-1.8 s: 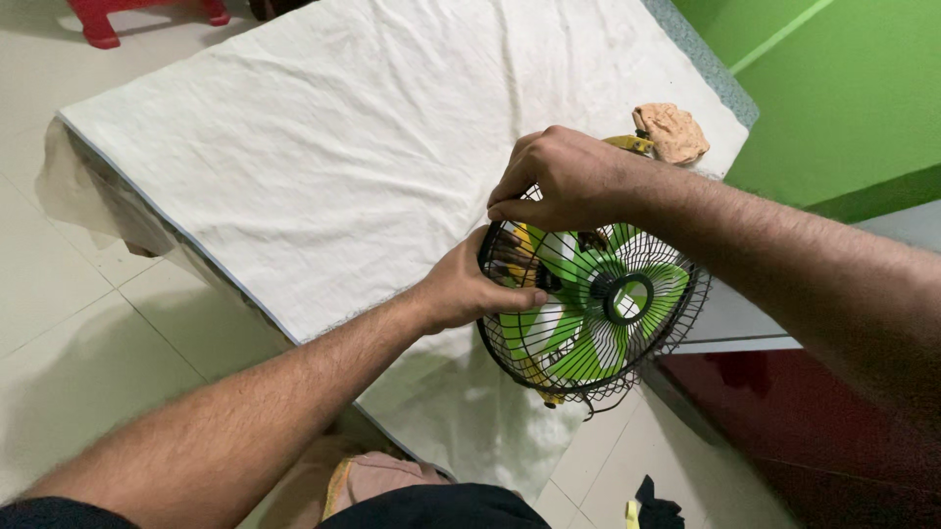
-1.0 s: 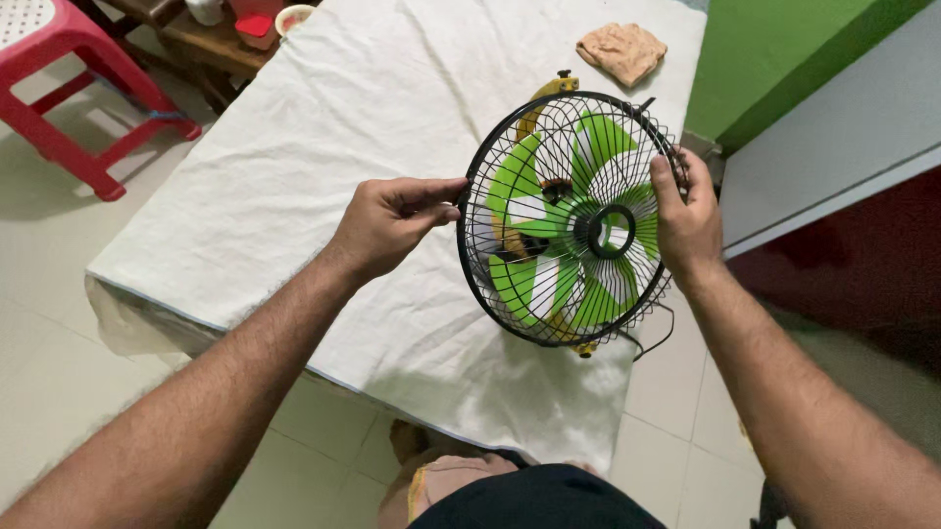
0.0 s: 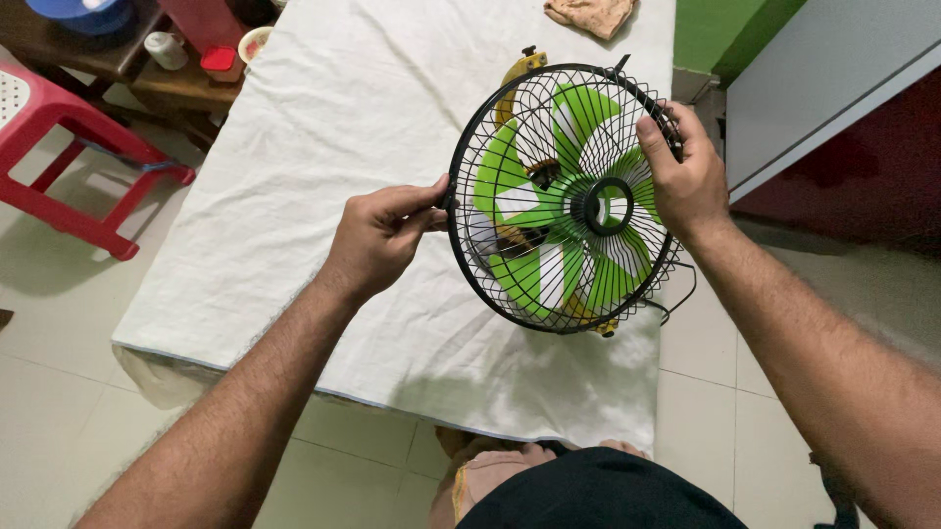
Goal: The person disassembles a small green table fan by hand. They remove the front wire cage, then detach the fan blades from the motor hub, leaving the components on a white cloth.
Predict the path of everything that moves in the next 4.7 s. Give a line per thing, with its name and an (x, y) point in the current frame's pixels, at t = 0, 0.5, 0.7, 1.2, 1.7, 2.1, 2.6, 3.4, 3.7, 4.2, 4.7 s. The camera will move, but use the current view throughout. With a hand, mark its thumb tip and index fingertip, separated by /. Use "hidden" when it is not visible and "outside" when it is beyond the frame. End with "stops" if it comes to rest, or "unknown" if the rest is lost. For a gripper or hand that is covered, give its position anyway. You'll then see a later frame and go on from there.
left hand: (434, 209)/(452, 182) (438, 215)/(448, 176) (437, 207)/(427, 172) (431, 205)/(444, 202) (428, 203)/(450, 199) (426, 203)/(445, 199) (540, 232)/(521, 202) (529, 224)/(497, 201) (525, 224)/(496, 199) (523, 224)/(496, 197) (497, 227)/(455, 191)
right hand: (643, 120)/(647, 116) (641, 119)/(655, 107) (639, 120)/(656, 106) (643, 116)/(654, 104) (642, 116)/(653, 109) (646, 116)/(662, 103) (453, 178)/(434, 162) (449, 184)/(449, 171) (446, 182)/(446, 170) (445, 176)/(446, 166) (445, 158)/(441, 141)

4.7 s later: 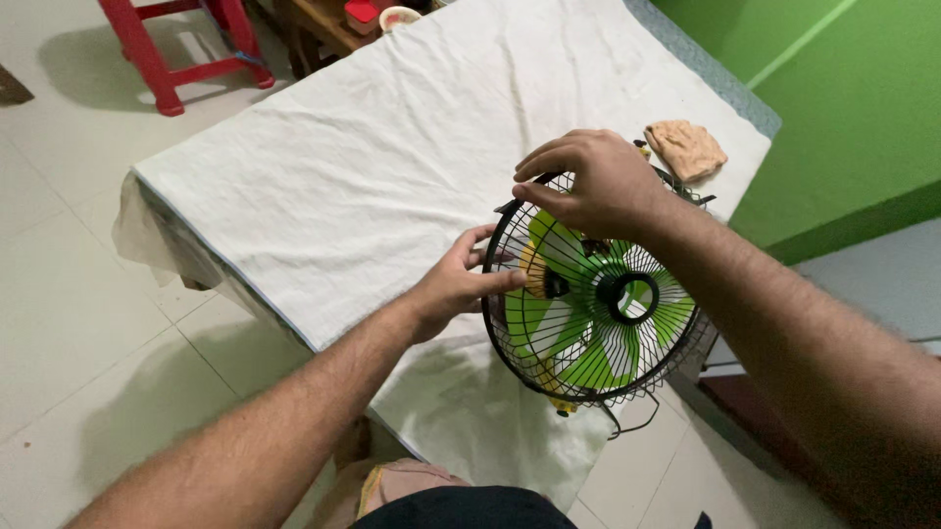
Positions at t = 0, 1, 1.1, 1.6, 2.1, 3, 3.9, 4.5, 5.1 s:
left hand: (522, 275)/(499, 230) (544, 299)/(528, 249) (543, 298)/(530, 247) (544, 296)/(525, 247) (542, 295)/(528, 248) (544, 299)/(526, 245) (543, 298)/(528, 251) (544, 299)/(529, 247) (549, 294)/(534, 243)
right hand: (514, 197)/(518, 183) (502, 214)/(497, 219) (501, 213)/(497, 217) (503, 209)/(497, 214) (502, 208)/(496, 211) (498, 203)/(504, 219) (497, 211)/(516, 226) (502, 213)/(516, 228) (523, 154)/(530, 147)

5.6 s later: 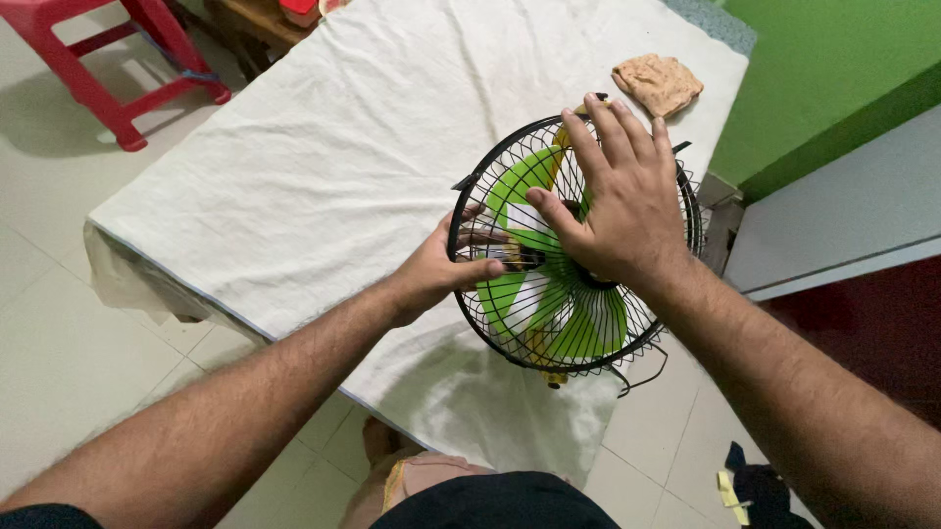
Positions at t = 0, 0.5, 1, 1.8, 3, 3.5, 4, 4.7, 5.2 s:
small green table fan with black wire cage: (578, 242) (569, 256) (558, 256) (549, 243) stops
left hand: (502, 266)/(479, 208) (455, 222)/(478, 184) (452, 211)/(472, 189) (448, 216)/(462, 194) (450, 209)/(460, 197) stops
right hand: (536, 194)/(573, 110) (535, 209)/(564, 132) (528, 208)/(554, 133) (522, 206)/(547, 131) stops

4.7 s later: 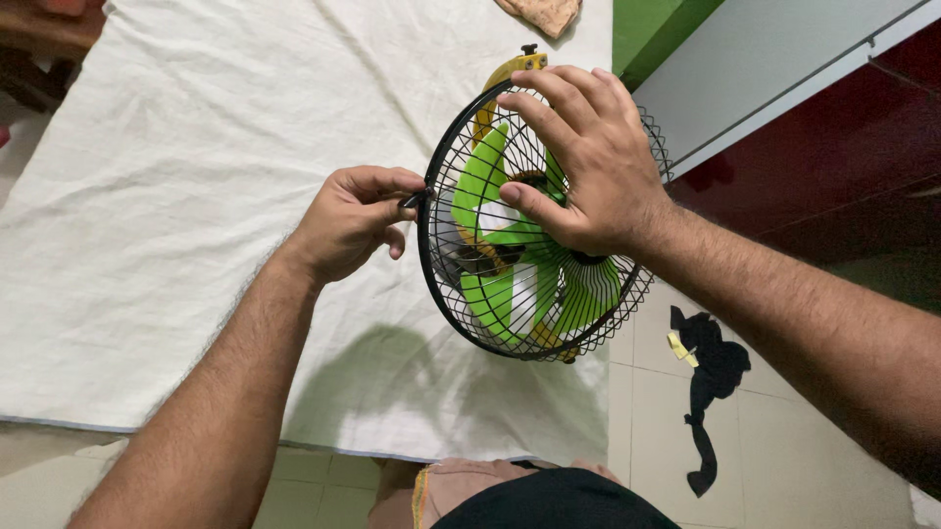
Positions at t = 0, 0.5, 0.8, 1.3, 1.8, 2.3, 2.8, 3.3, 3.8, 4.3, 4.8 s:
left hand: (409, 201)/(419, 188) (409, 200)/(421, 188) (408, 202)/(420, 191) (421, 218)/(429, 179) (420, 199)/(427, 179) (419, 195)/(428, 178) (420, 194)/(429, 177) (421, 192)/(429, 172) (501, 251)/(451, 198) (512, 236)/(453, 202) (515, 236)/(458, 199)
right hand: (506, 191)/(508, 97) (505, 191)/(508, 98) (504, 192)/(508, 99) (505, 188)/(507, 95) (507, 184)/(512, 93) (509, 182)/(516, 93) (509, 183)/(515, 93) (511, 181)/(518, 89) (499, 173)/(499, 81) (432, 177)/(418, 152) (412, 161)/(411, 169)

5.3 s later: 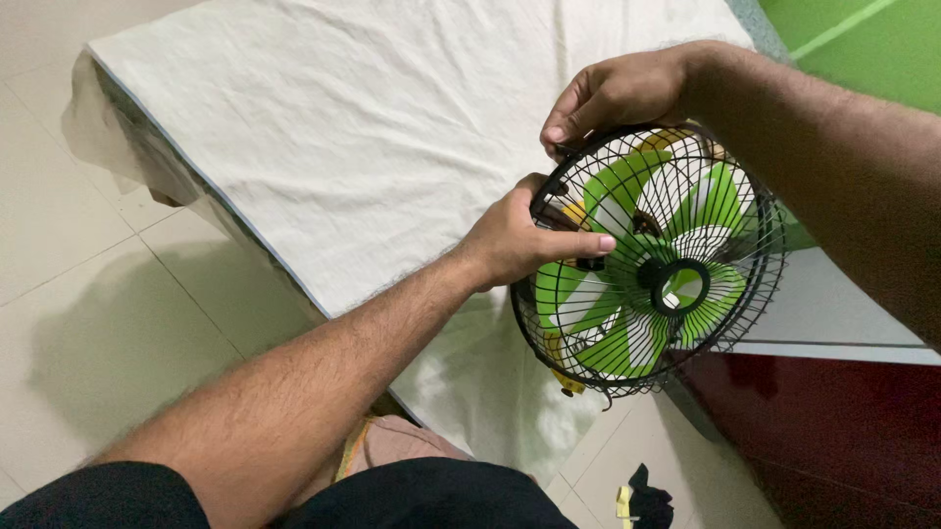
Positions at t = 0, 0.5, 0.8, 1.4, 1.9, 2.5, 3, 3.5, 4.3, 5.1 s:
small green table fan with black wire cage: (645, 259) (646, 257) (645, 257) (644, 258) (645, 258) (645, 259) (643, 259) (649, 257) (649, 263) (655, 283)
left hand: (603, 247)/(563, 203) (600, 242)/(565, 203) (598, 244)/(562, 204) (598, 245)/(562, 202) (599, 245)/(563, 202) (599, 244)/(561, 202) (597, 244)/(561, 202) (602, 245)/(563, 200) (593, 251)/(575, 217) (551, 182)/(616, 156)
right hand: (552, 138)/(569, 166) (550, 136)/(573, 157) (552, 137)/(566, 158) (550, 132)/(561, 157) (554, 131)/(562, 155) (555, 128)/(563, 152) (557, 129)/(572, 154) (556, 116)/(557, 142) (656, 201)/(747, 146) (661, 223)/(747, 169)

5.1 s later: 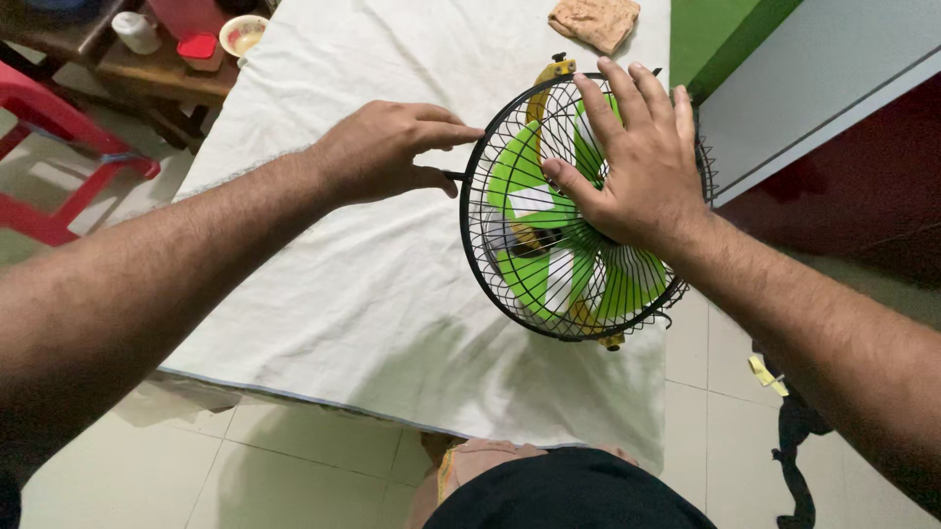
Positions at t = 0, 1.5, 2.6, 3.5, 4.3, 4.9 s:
small green table fan with black wire cage: (585, 207) (586, 208) (581, 213) (638, 238) (638, 238) (628, 215)
black power cord with plug: (668, 320) (668, 320) (668, 320) (721, 339) (707, 321) (705, 328)
left hand: (454, 190)/(486, 138) (458, 169)/(477, 164) (475, 275)/(476, 261) (561, 384)/(560, 379) (593, 341)/(562, 320) (676, 266)/(607, 140)
right hand: (550, 167)/(587, 79) (550, 172)/(586, 83) (591, 157)/(628, 97) (760, 334)/(749, 326) (752, 311)/(738, 303) (719, 247)/(706, 225)

